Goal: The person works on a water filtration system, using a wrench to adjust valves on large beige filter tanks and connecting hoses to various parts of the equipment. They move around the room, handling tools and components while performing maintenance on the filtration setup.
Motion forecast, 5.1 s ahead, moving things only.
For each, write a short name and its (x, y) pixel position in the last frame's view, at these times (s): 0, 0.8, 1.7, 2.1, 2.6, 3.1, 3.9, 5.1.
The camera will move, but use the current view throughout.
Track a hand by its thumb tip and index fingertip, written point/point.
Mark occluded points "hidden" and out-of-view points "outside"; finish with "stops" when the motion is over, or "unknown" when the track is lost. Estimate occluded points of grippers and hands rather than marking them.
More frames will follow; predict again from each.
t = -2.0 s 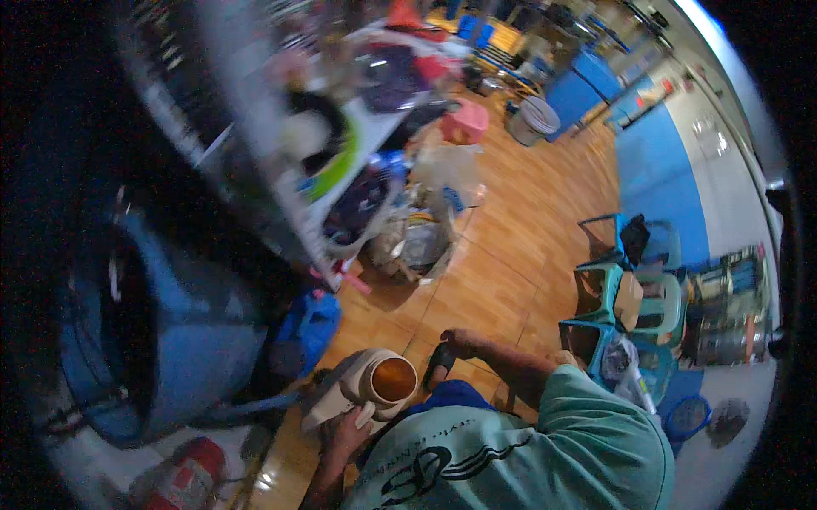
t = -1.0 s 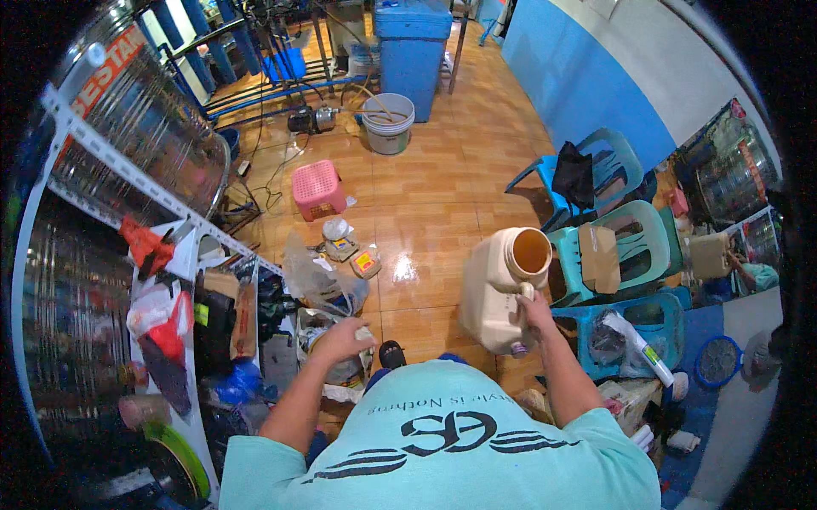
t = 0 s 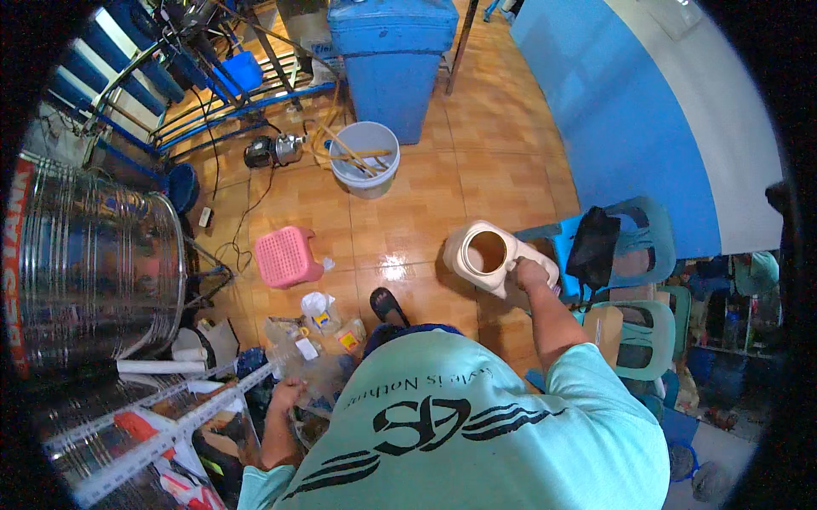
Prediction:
beige plastic jug without cap: (495, 259) (443, 179) (437, 156) stops
left hand: (304, 385)/(300, 389) (309, 353)/(312, 351) (270, 303)/(271, 302) (235, 258)/(232, 264) (190, 171)/(192, 176) (149, 47)/(151, 55) (173, 27)/(171, 32) (177, 138)/(174, 143)
right hand: (514, 267)/(517, 263) (453, 177)/(455, 175) (405, 143)/(409, 144) (373, 150)/(376, 144) (306, 119)/(311, 120) (308, 111)/(313, 115) (282, 153)/(283, 153) (270, 218)/(272, 224)

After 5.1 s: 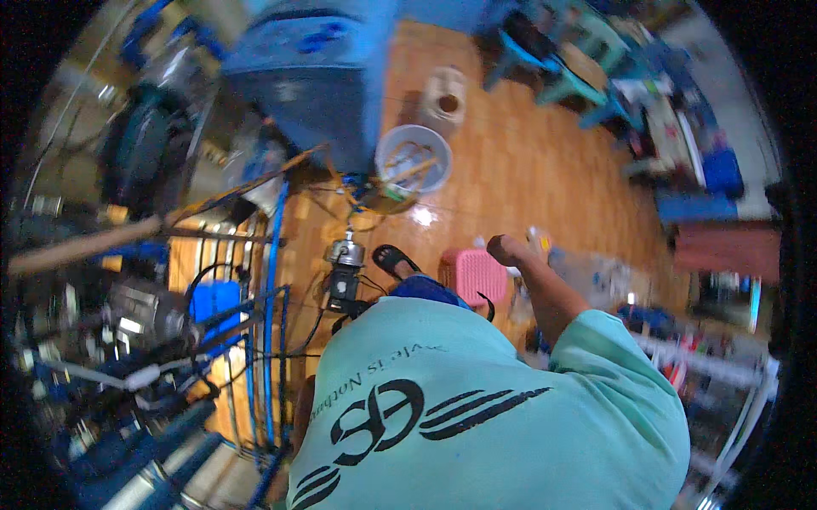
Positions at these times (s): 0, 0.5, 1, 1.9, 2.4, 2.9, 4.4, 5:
left hand: (317, 395)/(319, 401) (294, 280)/(295, 290) (356, 236)/(349, 238) (394, 159)/(386, 152) (398, 151)/(394, 146) (490, 114)/(488, 115) (553, 87)/(550, 86) (537, 86)/(538, 87)
right hand: (490, 254)/(492, 254) (495, 339)/(493, 342) (531, 298)/(528, 301) (521, 294)/(519, 298) (551, 217)/(548, 224) (565, 243)/(564, 245) (499, 265)/(499, 267) (518, 277)/(517, 281)

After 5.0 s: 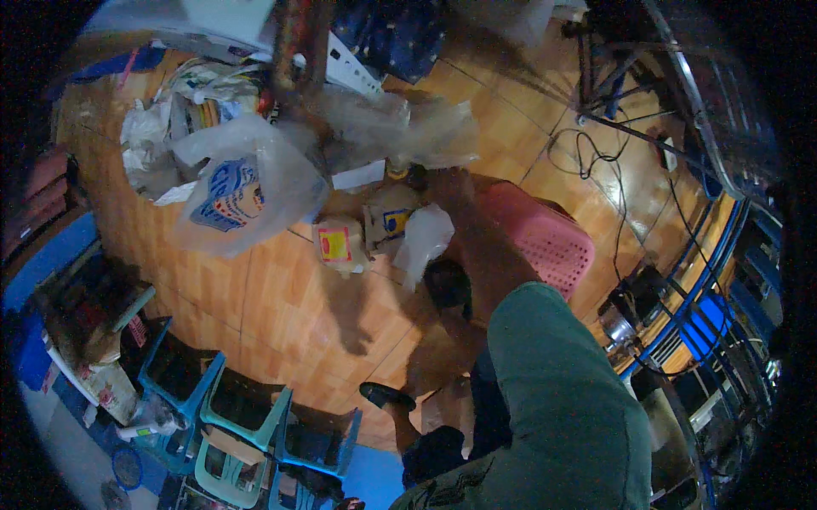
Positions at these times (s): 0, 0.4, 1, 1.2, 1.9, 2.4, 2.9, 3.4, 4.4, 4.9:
metal adjustable wrench: (431, 176) (444, 174) (450, 237) (491, 298) (288, 488) outside outside (376, 503) (481, 505) (540, 496)
left hand: (360, 501)/(356, 496) (372, 498)/(365, 491) (382, 497)/(374, 491) (391, 492)/(388, 488) (383, 498)/(384, 495) outside/(418, 506) (457, 504)/(465, 493) (480, 497)/(488, 489) (511, 495)/(509, 490) (549, 497)/(551, 489)
right hand: (434, 180)/(434, 169) (440, 176)/(441, 166) (456, 246)/(440, 224) (491, 306)/(492, 289) (292, 488)/(295, 484) outside outside (376, 503)/(371, 501) (481, 505)/(478, 503) (540, 496)/(540, 494)

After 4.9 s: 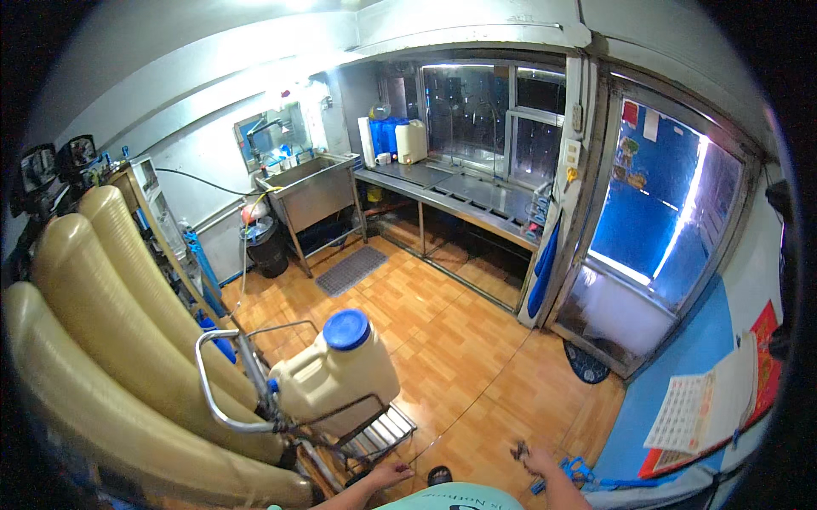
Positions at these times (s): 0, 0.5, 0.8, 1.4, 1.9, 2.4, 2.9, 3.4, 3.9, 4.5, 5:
metal adjustable wrench: (523, 455) (524, 359) (520, 310) (470, 259) (440, 231) (392, 224) (389, 217) (371, 205) (368, 205) (364, 205) (345, 206)
black rubber hose: (204, 180) (204, 180) (204, 180) (204, 180) (204, 180) (204, 180) (204, 180) (257, 195) (266, 180) (265, 201) (273, 181)
left hand: (414, 473)/(406, 470) (489, 344)/(481, 342) (450, 334)/(444, 340) (381, 267)/(376, 275) (343, 310)/(338, 321) (319, 284)/(315, 293) (274, 195)/(269, 191) (271, 166)/(268, 167) (274, 162)/(273, 165) (266, 186)/(262, 187) (277, 188)/(273, 185)
right hand: (521, 458)/(521, 457) (557, 425)/(557, 431) (519, 309)/(520, 313) (505, 305)/(513, 311) (436, 232)/(443, 236) (392, 223)/(393, 226) (389, 217)/(390, 218) (368, 205)/(369, 208) (368, 204)/(370, 206) (365, 204)/(365, 207) (347, 205)/(346, 208)

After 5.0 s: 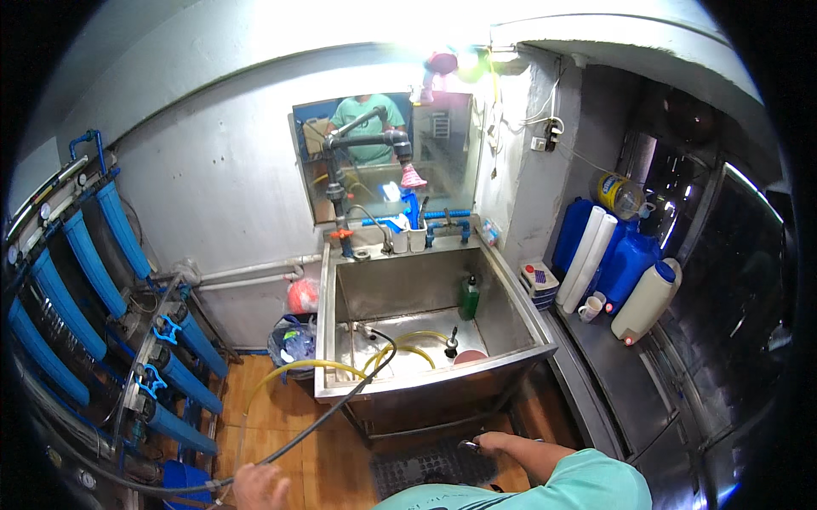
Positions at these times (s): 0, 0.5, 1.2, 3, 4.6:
metal adjustable wrench: (475, 446) (363, 428) (354, 390) outside hidden
black rubber hose: (281, 450) (300, 446) stops
left hand: (284, 483)/(274, 470) (378, 462)/(369, 447) (370, 406)/(363, 405) outside (379, 407)/(374, 408)
right hand: (480, 451)/(474, 448) (361, 428)/(355, 425) (532, 171)/(533, 163) outside (526, 171)/(527, 164)

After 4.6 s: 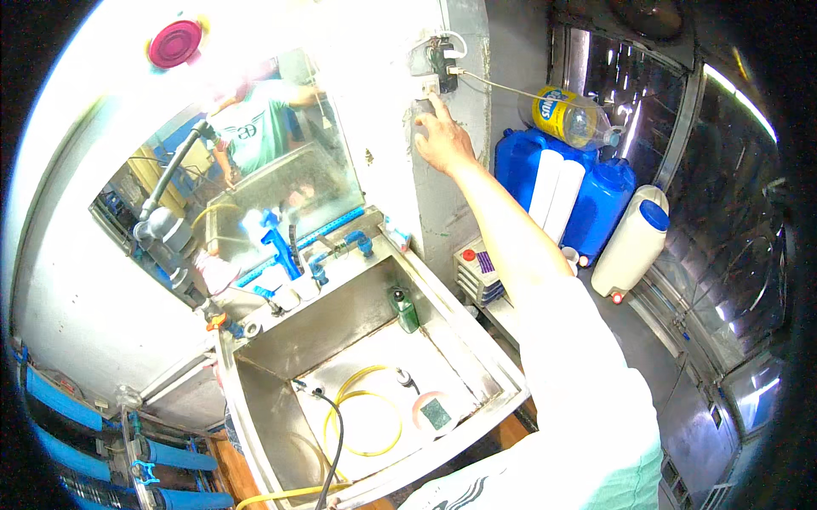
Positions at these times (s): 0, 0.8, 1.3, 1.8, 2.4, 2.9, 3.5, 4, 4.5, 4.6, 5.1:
white power plug with cord: (451, 54) (476, 42) (452, 93) hidden hidden hidden hidden hidden hidden hidden hidden
left hand: (348, 509)/(345, 508) (344, 506)/(337, 502) outside outside unknown
right hand: (422, 137)/(422, 123) (474, 48)/(485, 51) (412, 239)/(421, 228) outside unknown

